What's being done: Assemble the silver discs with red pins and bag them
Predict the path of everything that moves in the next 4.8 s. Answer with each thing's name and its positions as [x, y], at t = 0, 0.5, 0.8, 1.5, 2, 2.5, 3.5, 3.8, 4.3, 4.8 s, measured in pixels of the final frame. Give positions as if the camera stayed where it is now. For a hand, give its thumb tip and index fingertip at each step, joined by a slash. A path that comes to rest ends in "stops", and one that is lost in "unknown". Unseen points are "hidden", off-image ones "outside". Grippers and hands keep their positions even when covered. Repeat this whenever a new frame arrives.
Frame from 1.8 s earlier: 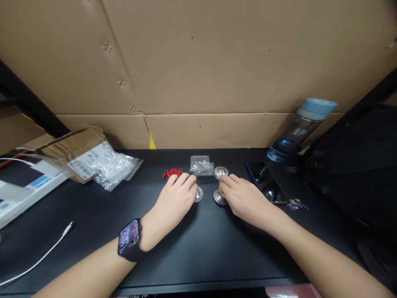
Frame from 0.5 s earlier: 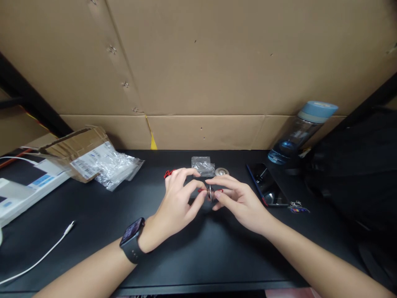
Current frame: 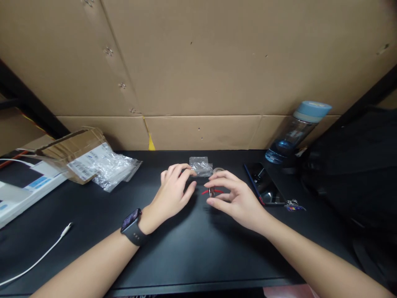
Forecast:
silver disc with red pin: [210, 192] [207, 198] hidden hidden hidden hidden [223, 178] [227, 203] [220, 201] [215, 203]
silver disc with red pin: [212, 192] [208, 198] hidden hidden hidden hidden [224, 178] [228, 203] [221, 199] [216, 201]
small clear plastic bag: [202, 169] [202, 165] [200, 169] [200, 170] [198, 167] [187, 155] [200, 197] stops
left hand: [194, 182]/[196, 177] [195, 183]/[200, 176] [192, 188]/[191, 188] [194, 194]/[202, 188] [193, 192]/[200, 179] [189, 187]/[200, 172] [198, 213]/[204, 204] [204, 236]/[218, 214] [207, 238]/[221, 213] [207, 237]/[220, 214]
right hand: [210, 202]/[205, 189] [210, 208]/[202, 202] [211, 206]/[203, 201] [211, 205]/[202, 201] [208, 216]/[199, 213] [220, 189]/[214, 182] [224, 187]/[218, 175] [225, 213]/[223, 205] [220, 210]/[222, 202] [223, 203]/[214, 200]

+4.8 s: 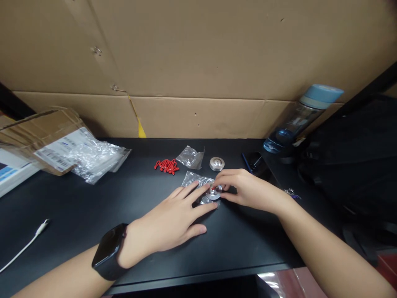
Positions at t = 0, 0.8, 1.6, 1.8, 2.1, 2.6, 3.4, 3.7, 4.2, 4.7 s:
silver disc with red pin: [213, 194] [204, 186] [190, 181] [192, 183] [193, 182] [201, 179] [203, 185] [203, 186] [205, 189] [203, 186]
silver disc with red pin: [214, 192] [205, 185] [191, 180] [193, 182] [193, 181] [202, 179] [203, 184] [203, 185] [205, 188] [204, 185]
left hand: [204, 228]/[218, 205] [199, 229]/[216, 206] [188, 233]/[214, 214] [193, 231]/[207, 224] [186, 203]/[188, 200] [190, 205]/[200, 185] [193, 187]/[191, 195] [192, 186]/[189, 187] [195, 198]/[204, 185] [195, 184]/[199, 186]
right hand: [221, 194]/[212, 191] [214, 188]/[213, 186] [199, 182]/[205, 177] [203, 190]/[203, 182] [214, 184]/[206, 183] [211, 189]/[207, 189] [213, 181]/[216, 189] [214, 182]/[211, 177] [214, 194]/[203, 188] [211, 183]/[202, 184]

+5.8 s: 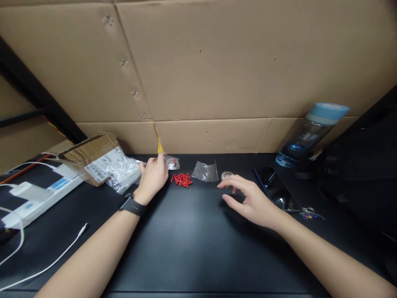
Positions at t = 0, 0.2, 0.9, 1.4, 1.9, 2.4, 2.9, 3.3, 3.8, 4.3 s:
small clear plastic bag: [205, 171] [205, 171] [205, 171] [207, 181] [208, 227] [206, 238] stops
silver disc: [227, 175] [227, 175] [227, 175] [227, 175] [227, 175] [227, 178] [226, 178] [226, 178] [220, 180] [215, 199]
red pin: hidden hidden hidden hidden hidden hidden hidden hidden [193, 181] [209, 197]
left hand: [165, 165]/[164, 154] [169, 164]/[169, 154] [177, 167]/[175, 159] [178, 171]/[183, 166] [188, 186]/[190, 185] [189, 182]/[189, 185] [191, 183]/[191, 187] [187, 174]/[188, 175] [195, 181]/[197, 181] [210, 197]/[213, 200]
right hand: [227, 197]/[219, 190] [227, 197]/[219, 191] [229, 188]/[222, 181] [228, 184]/[222, 179] [222, 213]/[222, 218] [231, 185]/[227, 173] [230, 184]/[226, 174] [230, 184]/[227, 174] [226, 189]/[222, 174] [219, 214]/[220, 188]

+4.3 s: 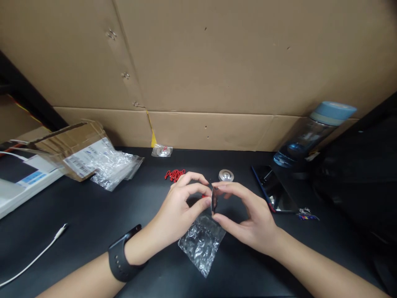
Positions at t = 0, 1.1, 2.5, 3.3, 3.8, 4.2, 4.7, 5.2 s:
silver disc: [214, 200] [216, 204] [220, 210] [219, 198] stops
red pin: [207, 198] [211, 200] [214, 211] [223, 197] stops
left hand: [209, 198]/[212, 201] [208, 197]/[211, 200] [213, 215]/[216, 197] [200, 193]/[199, 178] [178, 182]/[189, 183] [200, 197]/[206, 199] [177, 183]/[186, 183] [184, 185]/[187, 181]
right hand: [218, 216]/[221, 189] [222, 202]/[217, 200] [225, 209]/[224, 212] [227, 197]/[229, 201] [232, 190]/[226, 186] [231, 197]/[220, 192] [227, 181]/[223, 174] [231, 178]/[228, 172]

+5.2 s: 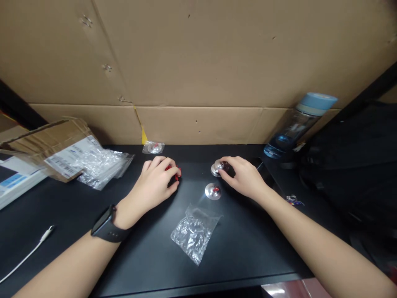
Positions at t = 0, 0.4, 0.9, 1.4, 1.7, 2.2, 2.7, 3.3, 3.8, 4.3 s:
silver disc: [218, 169] [218, 168] [217, 170] [214, 184] [210, 188] [207, 191] [203, 190] [206, 193] [208, 188] [192, 187]
red pin: hidden [186, 176] [191, 178] [200, 182] [204, 190] [206, 190] [208, 191] [208, 191] [208, 183] [194, 181]
left hand: [177, 180]/[180, 175] [181, 182]/[186, 174] [189, 178]/[187, 182] [197, 182]/[199, 184] [200, 187]/[202, 189] [200, 188]/[203, 190] [198, 187]/[201, 189] [198, 194]/[204, 194] [205, 199]/[211, 189] [187, 187]/[196, 188]
right hand: [222, 171]/[220, 164] [222, 170]/[220, 165] [221, 177]/[225, 165] [216, 193]/[222, 177] [212, 202]/[220, 181] [208, 209]/[216, 188] [213, 195]/[210, 194] [214, 191]/[212, 196] [218, 183]/[214, 184] [216, 189]/[212, 192]

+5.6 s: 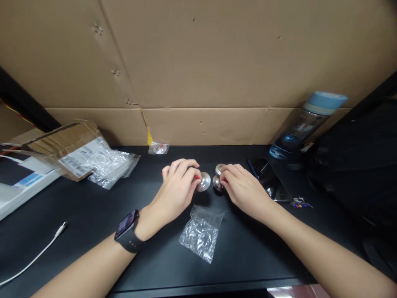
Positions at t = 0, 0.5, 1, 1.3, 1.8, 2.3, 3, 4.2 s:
small clear plastic bag: [202, 233] [202, 233] [202, 233] [202, 233] [202, 233] [202, 233] [206, 202] [207, 197]
silver disc: [218, 183] [214, 185] [211, 189] [211, 190] [210, 191] [210, 190] [217, 191] [223, 197]
silver disc: [203, 181] [202, 181] [207, 188] [209, 191] [209, 192] [209, 191] [216, 192] [223, 199]
red pin: [222, 181] [222, 186] [221, 191] [221, 191] [219, 192] [219, 191] [226, 190] [223, 193]
left hand: [195, 178]/[199, 180] [198, 175]/[199, 180] [205, 181]/[206, 186] [205, 187]/[207, 188] [204, 185]/[206, 186] [203, 185]/[205, 186] [212, 234]/[209, 214] [210, 229]/[224, 212]
right hand: [224, 181]/[223, 185] [223, 188]/[219, 186] [222, 194]/[219, 192] [221, 194]/[217, 193] [221, 194]/[209, 182] [213, 203]/[208, 182] [226, 202]/[216, 178] [225, 204]/[222, 198]

